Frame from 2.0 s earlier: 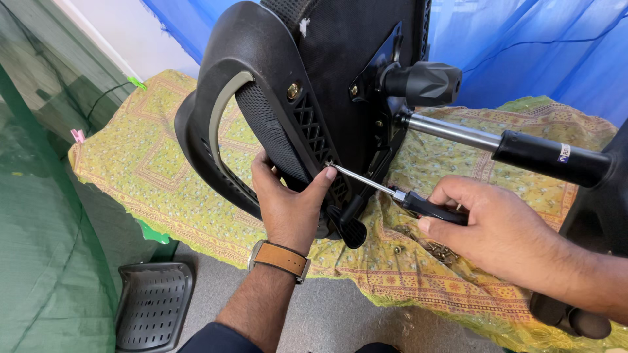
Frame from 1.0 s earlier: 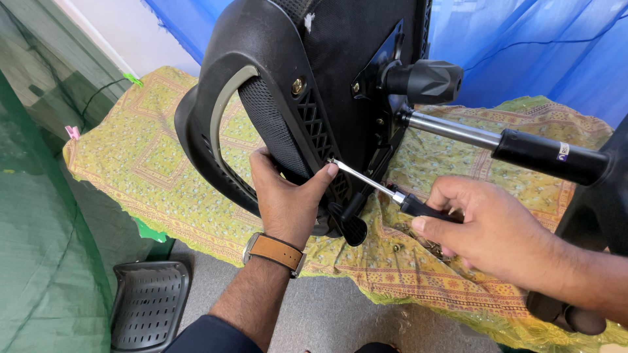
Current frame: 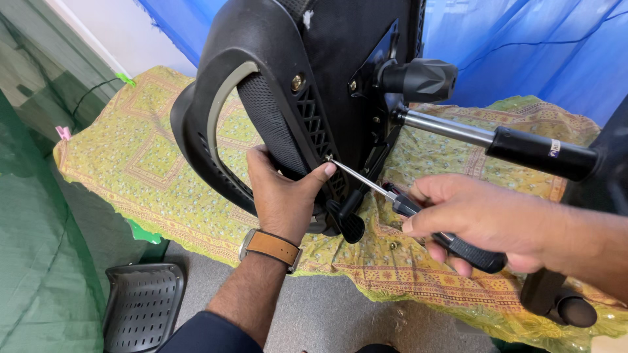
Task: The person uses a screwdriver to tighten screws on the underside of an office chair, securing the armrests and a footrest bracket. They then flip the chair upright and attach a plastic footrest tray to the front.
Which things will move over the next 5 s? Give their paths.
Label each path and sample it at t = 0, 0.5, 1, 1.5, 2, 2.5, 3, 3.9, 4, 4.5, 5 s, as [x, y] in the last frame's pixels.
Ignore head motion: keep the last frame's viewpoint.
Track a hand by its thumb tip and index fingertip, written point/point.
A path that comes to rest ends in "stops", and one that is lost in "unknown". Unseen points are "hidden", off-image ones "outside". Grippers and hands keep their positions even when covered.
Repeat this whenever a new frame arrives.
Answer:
black-handled screwdriver: [408, 208] [427, 193] [428, 205] [430, 202] [437, 205] [435, 209] [436, 201] [441, 193] [445, 190] [444, 202] [437, 211]
small brass screw: [329, 158] [336, 157] [342, 160] [341, 164] [349, 162] [347, 160] hidden hidden hidden hidden hidden
left hand: [331, 166]/[283, 152] [336, 162]/[286, 148] [362, 184]/[357, 203] [368, 170]/[385, 174] [346, 166]/[373, 163] [346, 164]/[360, 153] [342, 162]/[356, 151] [342, 161]/[357, 153] [345, 163]/[360, 153] [347, 164]/[361, 157] [344, 166]/[359, 160]
right hand: [404, 226]/[412, 231] [416, 185]/[424, 215] [422, 190]/[435, 218] [462, 243]/[469, 217] [475, 249]/[477, 223] [484, 230]/[480, 245] [472, 217]/[472, 230] [479, 215]/[488, 193] [482, 223]/[497, 196] [487, 216]/[487, 212] [477, 235]/[481, 226]

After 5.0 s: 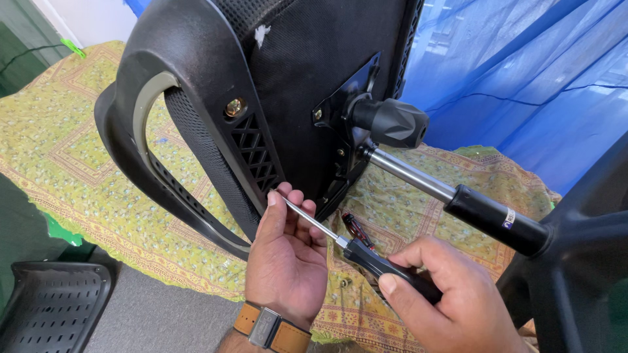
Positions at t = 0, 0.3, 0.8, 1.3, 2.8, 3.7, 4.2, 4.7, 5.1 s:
left hand: [269, 196]/[287, 190] [270, 196]/[287, 191] [267, 196]/[285, 193] [270, 197]/[288, 195] [290, 211]/[308, 204] [285, 205]/[297, 200] [289, 204]/[302, 204] [286, 200]/[298, 199] [290, 198]/[302, 198]
right hand: [390, 283]/[396, 273] [380, 291]/[389, 277] [381, 296]/[370, 301] [382, 274]/[385, 286] [381, 294]/[394, 257] [381, 289]/[385, 266] [396, 286]/[407, 254] [385, 291]/[384, 273] [377, 302]/[386, 273]

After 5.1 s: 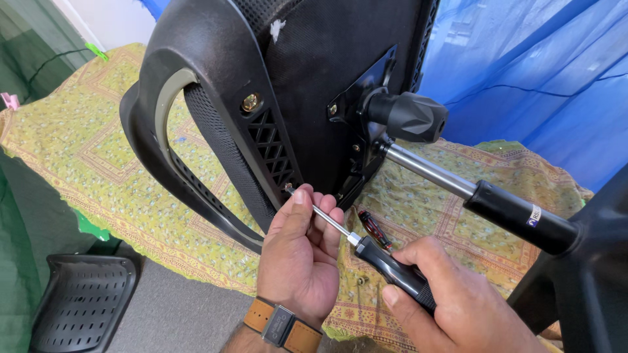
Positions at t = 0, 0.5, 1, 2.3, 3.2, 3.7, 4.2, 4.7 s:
black-handled screwdriver: [369, 250] [363, 247] [365, 246] [362, 246] [360, 237] [359, 242] [363, 233] [361, 235]
small brass screw: [289, 187] [282, 184] [283, 183] [285, 182] [274, 183] stops
left hand: [297, 193]/[309, 193] [292, 192]/[313, 184] [292, 195]/[313, 187] [293, 192]/[313, 186] [283, 188]/[308, 186] [287, 187]/[312, 187] [287, 184]/[314, 187] [303, 192]/[327, 187]
right hand: [391, 296]/[399, 266] [400, 262]/[386, 304] [405, 262]/[375, 273] [396, 268]/[385, 271] [408, 243]/[387, 279] [408, 254]/[387, 284] [397, 282]/[407, 243] [403, 277]/[414, 242]

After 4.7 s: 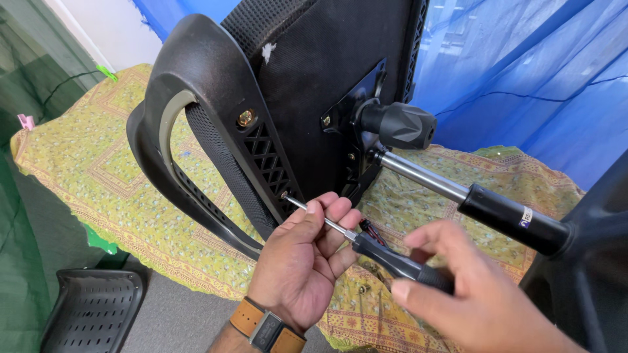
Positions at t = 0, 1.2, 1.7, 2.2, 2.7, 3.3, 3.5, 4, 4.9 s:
left hand: [309, 203]/[332, 198] [310, 199]/[333, 204] [312, 199]/[328, 206] [311, 200]/[323, 209] [308, 196]/[321, 214] [310, 205]/[326, 206] [311, 202]/[324, 207] [310, 200]/[322, 203] [308, 190]/[319, 202]
right hand: [408, 288]/[418, 253] [404, 261]/[400, 288] [411, 257]/[399, 280] [393, 272]/[405, 261] [384, 294]/[393, 262] [400, 300]/[408, 266] [396, 275]/[394, 248] [386, 287]/[395, 253] [395, 275]/[396, 249]

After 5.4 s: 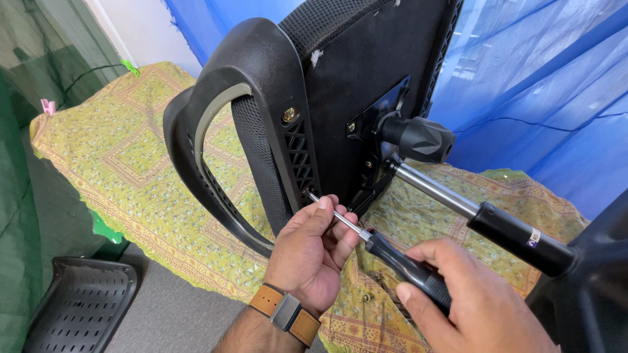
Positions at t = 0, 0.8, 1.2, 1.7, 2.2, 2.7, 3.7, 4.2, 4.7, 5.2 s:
black-handled screwdriver: [380, 246] [375, 249] [378, 247] [377, 249] [373, 248] [371, 252] [370, 249] [368, 245] [374, 248] [367, 252]
left hand: [322, 201]/[335, 205] [319, 196]/[335, 199] [319, 198]/[331, 202] [319, 197]/[332, 198] stops
right hand: [409, 294]/[419, 265] [414, 265]/[391, 285] [402, 293]/[412, 267] [417, 272]/[411, 269] [411, 256]/[377, 274] [392, 270]/[378, 273] [402, 272]/[391, 281] [392, 261]/[366, 272] [386, 284]/[386, 256] [385, 281]/[386, 270]

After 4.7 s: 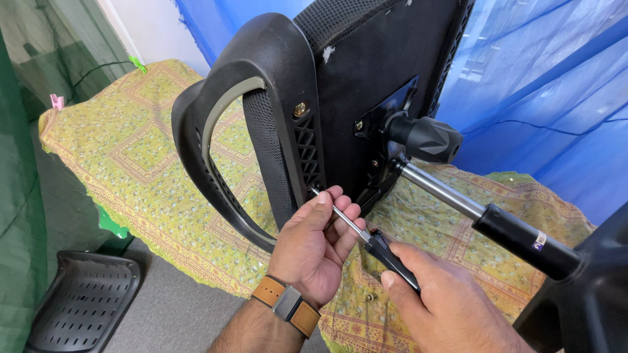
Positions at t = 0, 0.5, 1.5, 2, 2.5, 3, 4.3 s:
right hand: [390, 282]/[389, 255] [389, 279]/[389, 269] [408, 273]/[388, 278] [386, 278]/[382, 257] [392, 277]/[394, 255] [385, 281]/[388, 266] [394, 258]/[371, 264]

